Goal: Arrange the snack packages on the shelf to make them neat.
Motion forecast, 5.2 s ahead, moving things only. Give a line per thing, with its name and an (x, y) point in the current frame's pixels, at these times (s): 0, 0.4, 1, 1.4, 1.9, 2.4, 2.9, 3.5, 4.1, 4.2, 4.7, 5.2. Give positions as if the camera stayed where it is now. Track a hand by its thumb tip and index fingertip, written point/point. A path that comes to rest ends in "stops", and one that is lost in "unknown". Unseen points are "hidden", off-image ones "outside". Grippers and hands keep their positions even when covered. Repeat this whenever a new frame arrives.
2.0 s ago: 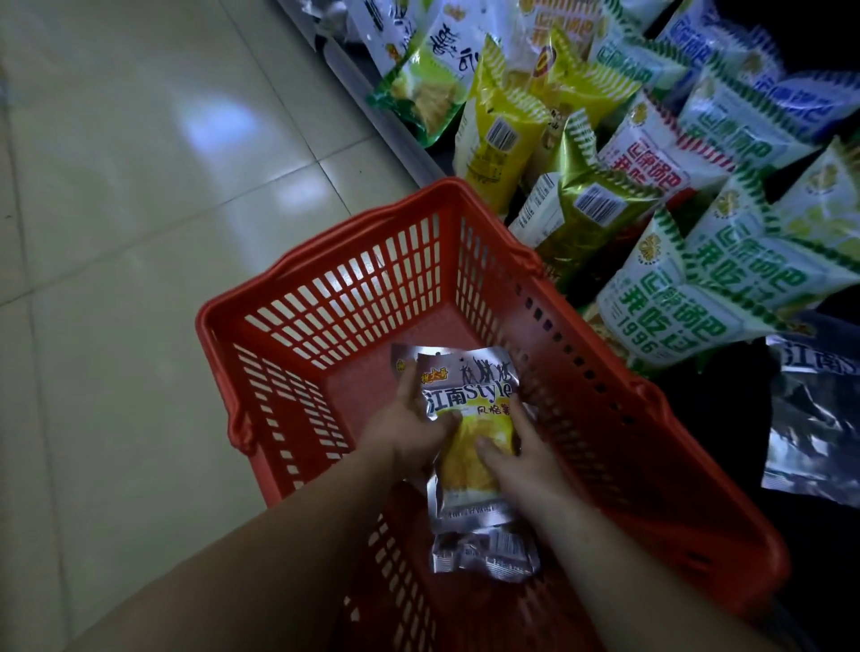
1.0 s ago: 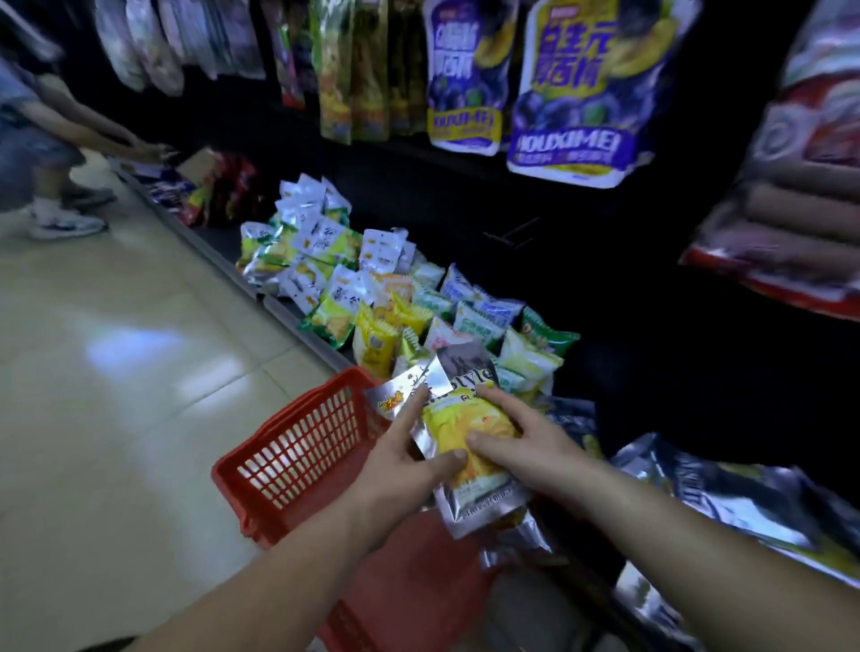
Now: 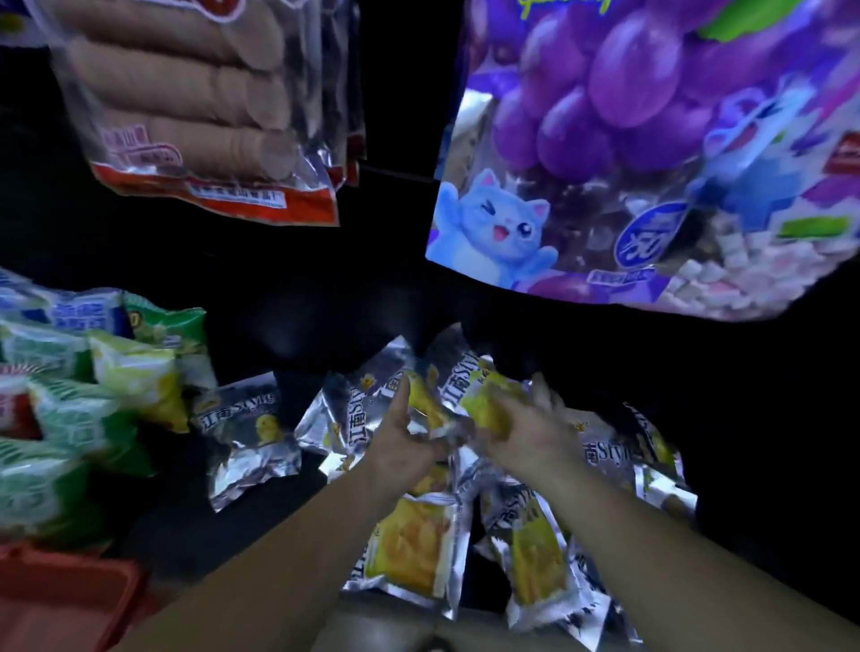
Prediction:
pile of silver chip packets: (537, 504) (537, 504) (537, 504) (537, 504) (537, 504) (537, 504) (495, 480) (526, 482) (544, 461) (547, 465) (540, 476) (521, 428)
silver and yellow chip packet: hidden (412, 407) (360, 458) (350, 457) (331, 451) (330, 451) (364, 516) stops
silver and yellow chip packet: (410, 540) (410, 540) (410, 540) (410, 540) (410, 540) (410, 540) (387, 540) (435, 528) (497, 515) (500, 518) (466, 521) (426, 543)
left hand: (462, 438)/(408, 372) (438, 470)/(414, 434) (349, 569)/(321, 528) (325, 583)/(290, 553) (299, 550)/(297, 534) (211, 458)/(211, 439) (377, 563)/(349, 466) (458, 558)/(428, 461) (506, 514)/(479, 442) (494, 510)/(472, 440) (422, 507)/(435, 480) (255, 480)/(256, 458)
right hand: (473, 426)/(487, 379) (486, 459)/(491, 412) (364, 519)/(382, 524) (350, 519)/(363, 518) (306, 505)/(315, 519) (248, 427)/(263, 422) (391, 514)/(404, 495) (491, 506)/(523, 492) (543, 497)/(556, 501) (552, 511)/(570, 515) (490, 536)/(504, 558) (287, 438)/(302, 450)

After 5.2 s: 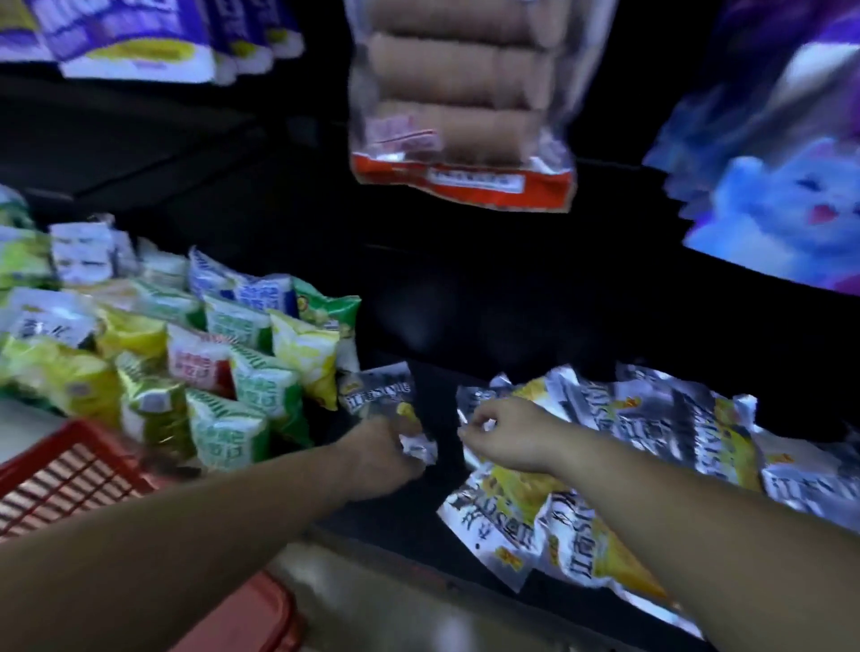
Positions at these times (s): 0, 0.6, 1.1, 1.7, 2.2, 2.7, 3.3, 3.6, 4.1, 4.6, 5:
silver and yellow chip packet: (387, 407) (392, 417) (409, 388) (419, 401) (409, 399) (412, 396) (428, 372) (429, 359) (424, 367) (429, 331) (429, 331)
silver and yellow chip packet: (508, 508) (508, 508) (508, 508) (508, 508) (508, 508) (508, 508) (508, 508) (508, 508) (508, 508) (508, 508) (505, 529)
left hand: (421, 462)/(417, 441) (393, 438)/(386, 414) (404, 435)/(411, 383) (389, 424)/(381, 405) (381, 426)/(372, 404) (364, 425)/(376, 401) (418, 448)/(411, 402) (416, 436)/(410, 390) (402, 433)/(395, 396) (476, 507)/(463, 471) (450, 490)/(462, 488)
right hand: (457, 425)/(467, 439) (404, 421)/(408, 405) (399, 380)/(401, 382) (447, 375)/(438, 397) (401, 423)/(401, 379) (408, 414)/(409, 368) (428, 393)/(445, 353) (428, 402)/(420, 377) (430, 402)/(421, 376) (498, 449)/(482, 435) (490, 481)/(483, 462)

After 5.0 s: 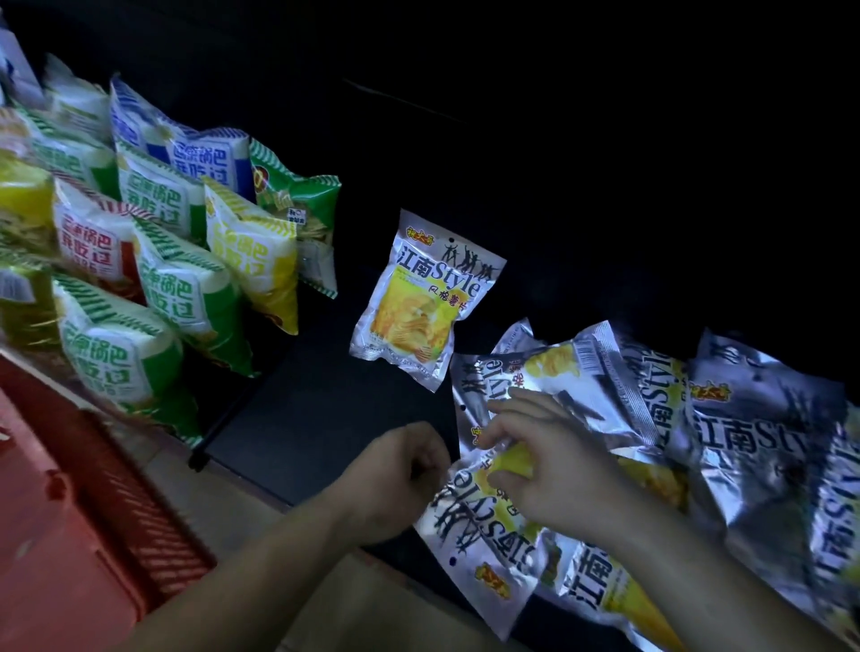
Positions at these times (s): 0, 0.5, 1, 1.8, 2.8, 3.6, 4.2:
silver and yellow chip packet: (494, 527) (430, 370) (398, 348) (405, 337) (396, 350) (396, 328) (404, 318)
left hand: (428, 474)/(445, 476) (344, 334)/(340, 306) (373, 418)/(375, 368) (358, 376)/(363, 383) (345, 364)/(349, 366) (383, 393)/(358, 337) (378, 387)/(363, 329)
right hand: (487, 475)/(482, 448) (444, 371)/(456, 360) (404, 361)/(413, 335) (378, 397)/(385, 339) (376, 412)/(386, 335) (404, 380)/(398, 321) (409, 385)/(405, 329)

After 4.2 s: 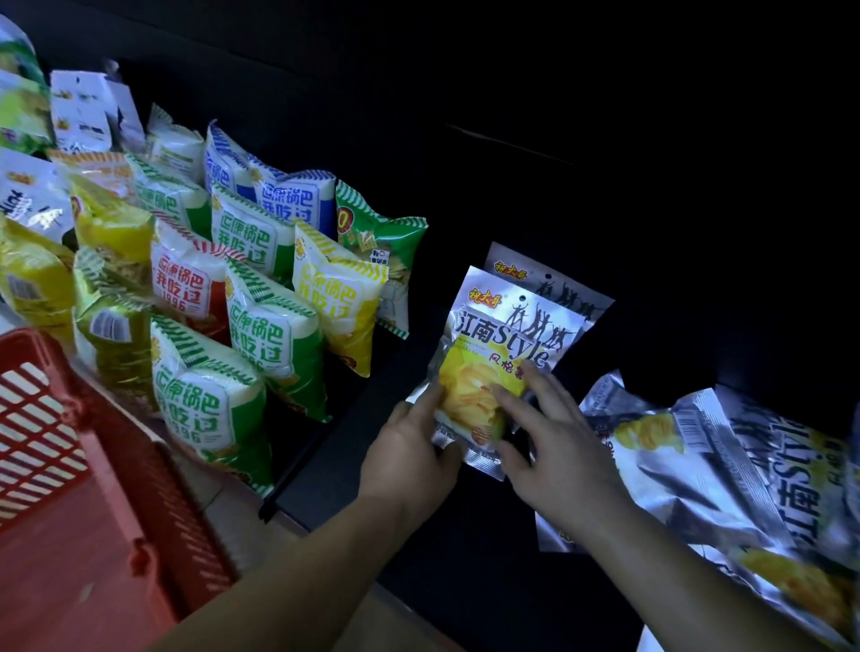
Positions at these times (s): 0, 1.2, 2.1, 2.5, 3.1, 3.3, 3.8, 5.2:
silver and yellow chip packet: (494, 370) (516, 312) stops
silver and yellow chip packet: (665, 464) (643, 443) (504, 433) (493, 427) (478, 412) (480, 410) (460, 430) (483, 402)
left hand: (459, 441)/(444, 377) (625, 453)/(619, 401) (438, 462)/(424, 439) (400, 452)/(397, 443) (414, 454)/(408, 407) (427, 472)/(426, 430) (457, 478)/(439, 403) (478, 458)/(455, 383)
right hand: (496, 442)/(492, 381) (651, 522)/(673, 482) (504, 424)/(528, 376) (477, 430)/(519, 375) (466, 458)/(504, 376) (458, 460)/(502, 379) (482, 439)/(502, 384) (523, 384)/(549, 324)

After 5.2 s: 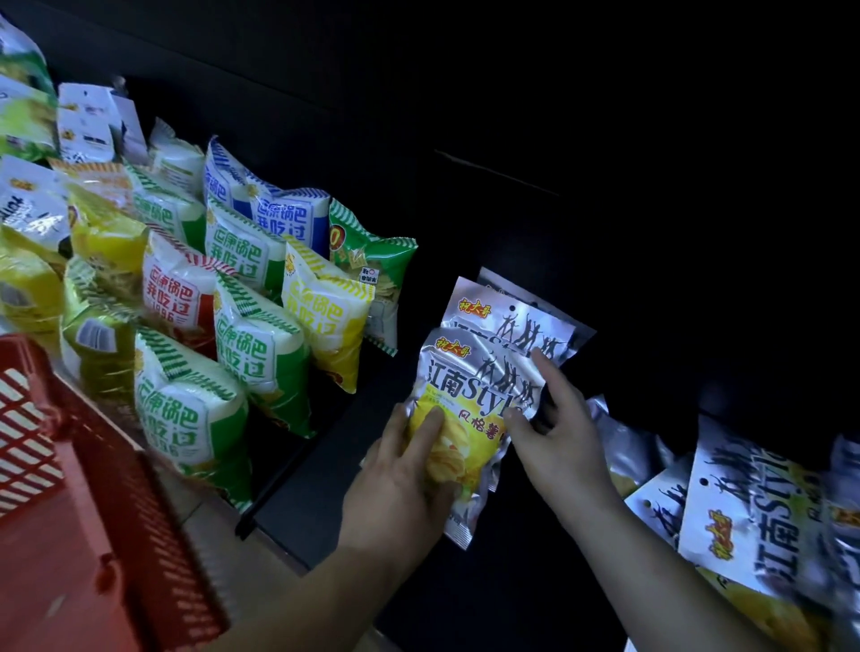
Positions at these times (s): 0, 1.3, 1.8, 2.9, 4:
silver and yellow chip packet: (464, 423) (467, 350) stops
silver and yellow chip packet: hidden outside outside (442, 474) (443, 458)
left hand: (458, 480)/(437, 403) outside (633, 583)/(666, 593) (373, 447)/(358, 423) (438, 550)/(404, 449)
right hand: (505, 407)/(532, 348) outside (673, 648)/(702, 628) (432, 494)/(476, 422) (486, 507)/(502, 450)

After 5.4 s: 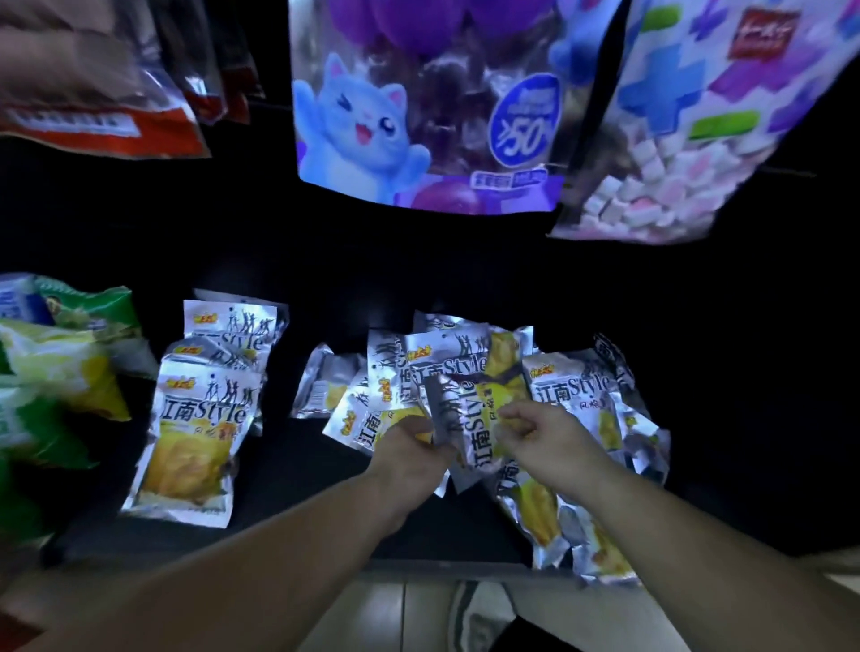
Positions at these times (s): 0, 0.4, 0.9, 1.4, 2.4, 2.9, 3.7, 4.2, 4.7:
silver and yellow chip packet: (481, 419) (496, 415) (348, 417) (200, 476) (135, 492) (133, 493) (151, 442) (167, 459) (170, 458)
left hand: (454, 448)/(439, 431) (455, 431)/(454, 421) (320, 370)/(326, 381) (198, 409)/(203, 415) (83, 485)/(86, 461) (111, 513)/(118, 443) (131, 519)/(139, 478) (175, 519)/(141, 471) (186, 517)/(150, 454)
right hand: (493, 427)/(493, 409) (507, 434)/(508, 400) (396, 404)/(420, 380) (244, 479)/(275, 445) (157, 472)/(161, 400) (148, 482)/(139, 414) (149, 484)/(159, 417) (185, 495)/(181, 429) (196, 477)/(186, 416)

